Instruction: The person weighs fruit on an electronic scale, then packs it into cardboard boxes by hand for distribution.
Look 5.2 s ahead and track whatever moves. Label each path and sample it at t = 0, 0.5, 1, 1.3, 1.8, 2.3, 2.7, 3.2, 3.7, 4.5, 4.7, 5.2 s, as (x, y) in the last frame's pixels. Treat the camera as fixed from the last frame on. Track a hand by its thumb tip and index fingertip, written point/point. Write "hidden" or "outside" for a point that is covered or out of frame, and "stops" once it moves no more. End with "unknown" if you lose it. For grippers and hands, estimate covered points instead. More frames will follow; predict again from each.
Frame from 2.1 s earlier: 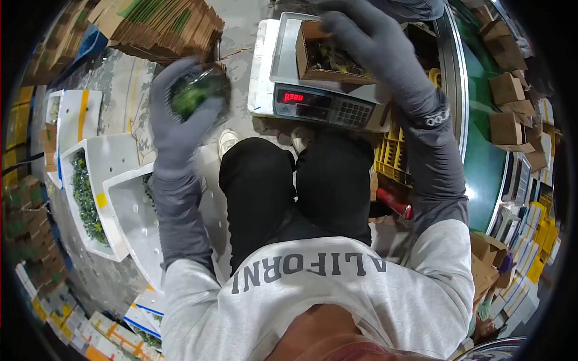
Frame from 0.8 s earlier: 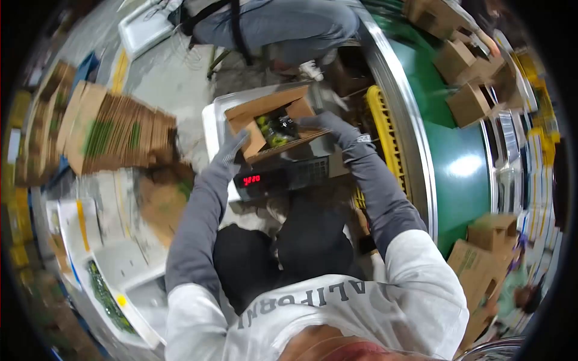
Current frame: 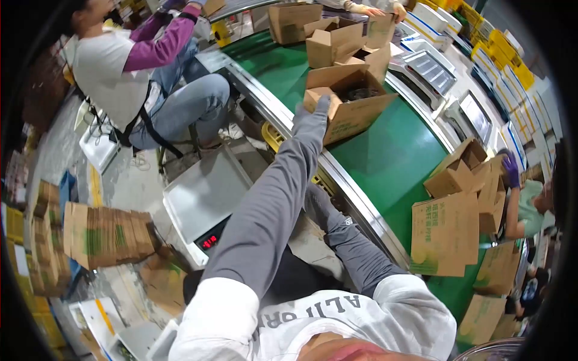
cardboard box with green print: (165, 283) (165, 283) (161, 286) (157, 288) (154, 288) (155, 286) (141, 288) (121, 244) (173, 204) (170, 217) (182, 211) (187, 212)
left hand: (329, 97)/(304, 104) (156, 247)/(157, 244) (167, 278)/(168, 280) (163, 275)/(164, 277) (158, 276)/(160, 276) (161, 286)/(163, 285) (144, 293)/(144, 290) (140, 239)/(140, 231) (165, 199)/(154, 199) (165, 201)/(164, 198) (162, 184)/(156, 178) (155, 167)/(153, 169)
right hand: (305, 174)/(292, 172) (263, 198)/(254, 209) (206, 213)/(207, 223) (201, 217)/(202, 227) (219, 213)/(217, 224) (219, 216)/(219, 226) (198, 221)/(203, 228) (150, 259)/(138, 249) (170, 179)/(168, 162) (152, 197)/(148, 181) (161, 179)/(157, 174) (178, 203)/(179, 178)

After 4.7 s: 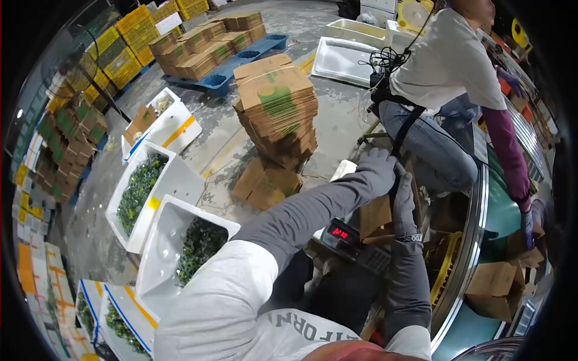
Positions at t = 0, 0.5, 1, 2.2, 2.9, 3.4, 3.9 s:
cardboard box with green print: (383, 209) (378, 211) (370, 204) (191, 263) (193, 261) (190, 263) (184, 252)
left hand: (391, 173)/(391, 162) (400, 157)/(389, 150) (191, 240)/(175, 232) (192, 289)/(195, 293) (193, 293)/(189, 301) (190, 289)/(197, 288) (188, 281)/(187, 279)
right hand: (401, 174)/(396, 163) (379, 196)/(402, 188) (368, 195)/(397, 164) (184, 254)/(191, 241) (186, 250)/(193, 242) (182, 253)/(190, 244) (187, 228)/(189, 232)

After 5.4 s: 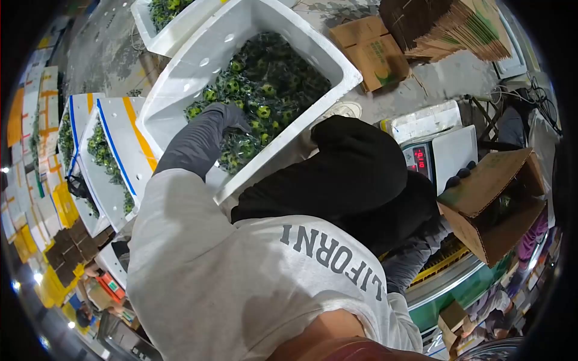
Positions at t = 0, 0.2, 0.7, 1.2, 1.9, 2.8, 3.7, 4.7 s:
cardboard box with green print: (493, 204) (490, 209) (488, 205) (460, 170) (480, 202) (480, 200) (482, 187) (469, 185)
bunch of wrapped limes: (237, 134) (247, 126) (220, 108) (512, 205) (485, 201) (473, 189) stops
left hand: (249, 133)/(241, 127) (267, 131)/(249, 126) (213, 94)/(223, 91) (517, 193)/(517, 185) (482, 187)/(501, 184) (491, 200)/(493, 198) (482, 178)/(483, 165) (272, 50)/(275, 47)
right hand: (483, 183)/(472, 164) (482, 182)/(470, 166) (481, 196)/(471, 176) (458, 200)/(457, 182) (447, 195)/(441, 181) (484, 211)/(485, 206) (468, 182)/(467, 181) (488, 215)/(489, 204)

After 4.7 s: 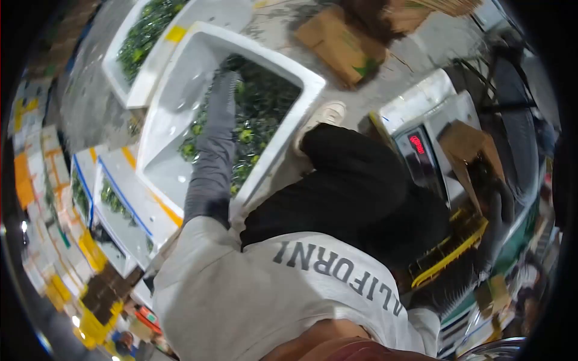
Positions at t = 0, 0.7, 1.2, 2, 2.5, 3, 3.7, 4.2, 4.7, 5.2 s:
cardboard box with green print: (471, 164) (484, 171) (484, 171) (484, 171) (480, 176) (481, 175) (466, 175) (450, 154) (439, 154) (433, 152)
left hand: (231, 79)/(236, 74) (470, 159)/(483, 132) (468, 139)/(478, 132) (475, 127)/(470, 114) (475, 146)/(479, 121) (467, 175)/(480, 140) (469, 151)/(475, 112) (226, 123)/(215, 110) (201, 120)/(190, 120) (252, 152)/(228, 139)
right hand: (497, 195)/(498, 182) (485, 185)/(501, 178) (487, 172)/(488, 170) (493, 183)/(498, 170) (489, 177)/(489, 173) (470, 166)/(476, 170) (475, 177)/(476, 154) (477, 155)/(476, 140) (474, 144)/(470, 128) (459, 144)/(456, 127)

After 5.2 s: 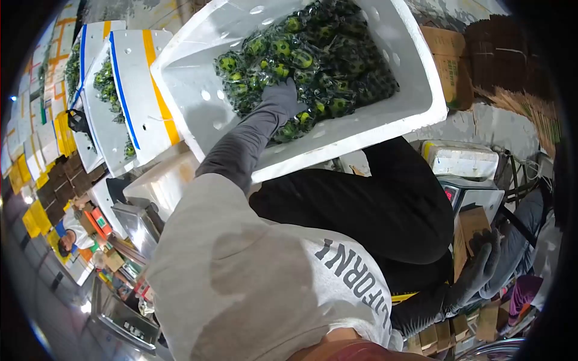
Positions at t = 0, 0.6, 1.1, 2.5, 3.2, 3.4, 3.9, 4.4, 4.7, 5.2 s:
cardboard box with green print: (472, 236) (472, 236) (475, 241) (482, 235) (482, 232) (483, 228) (483, 228) (482, 228) (490, 238) (480, 261)
left hand: (305, 107)/(285, 77) (260, 134)/(256, 125) (273, 111)/(266, 105) (362, 21)/(351, 5) (340, 48)/(327, 41) (364, 26)/(353, 16) (305, 92)/(308, 91) (311, 80)/(308, 76) (312, 79)/(306, 67) (333, 61)/(333, 78)
right hand: (489, 245)/(494, 231) (486, 244)/(491, 229) (483, 257)/(487, 243) (475, 262)/(479, 253) (483, 246)/(487, 236) (481, 245)/(484, 235) (480, 246)/(483, 236) (481, 237)/(484, 227) (477, 267)/(482, 260) (475, 265)/(480, 263)

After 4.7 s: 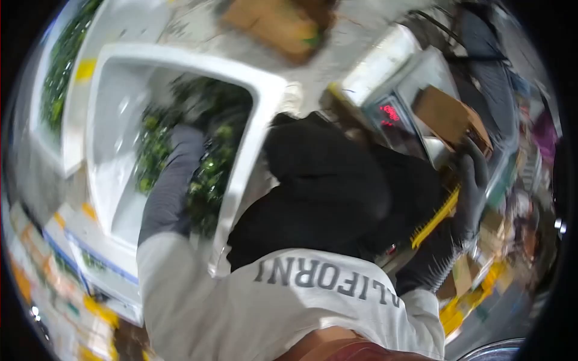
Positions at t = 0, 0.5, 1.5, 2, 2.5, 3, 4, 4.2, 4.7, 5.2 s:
cardboard box with green print: (452, 122) (470, 143) (465, 152) (464, 144) (464, 144) (464, 144) (464, 144) (464, 144) (454, 134) (462, 137)
bunch of wrapped limes: hidden (460, 136) (452, 139) (452, 128) (452, 128) (452, 128) (452, 128) (452, 128) (447, 126) (452, 128)
plastic-wrapped lime: hidden (169, 173) (460, 170) (490, 149) hidden hidden hidden hidden hidden hidden
plastic-wrapped lime: hidden hidden hidden (483, 172) (504, 184) (281, 80) hidden hidden hidden hidden
left hand: (204, 137)/(192, 132) (164, 151)/(183, 153) (461, 182)/(467, 163) (495, 161)/(493, 144) (510, 200)/(518, 151) (280, 48)/(292, 52) (454, 105)/(455, 87) (448, 95)/(448, 79) (448, 108)/(447, 86) (440, 95)/(442, 94)
right hand: (467, 158)/(466, 144) (469, 148)/(473, 140) (468, 147)/(470, 145) (487, 186)/(483, 179) (502, 199)/(501, 186) (493, 196)/(491, 180) (469, 186)/(466, 182) (467, 181)/(464, 175) (465, 153)/(462, 134) (474, 171)/(472, 159)

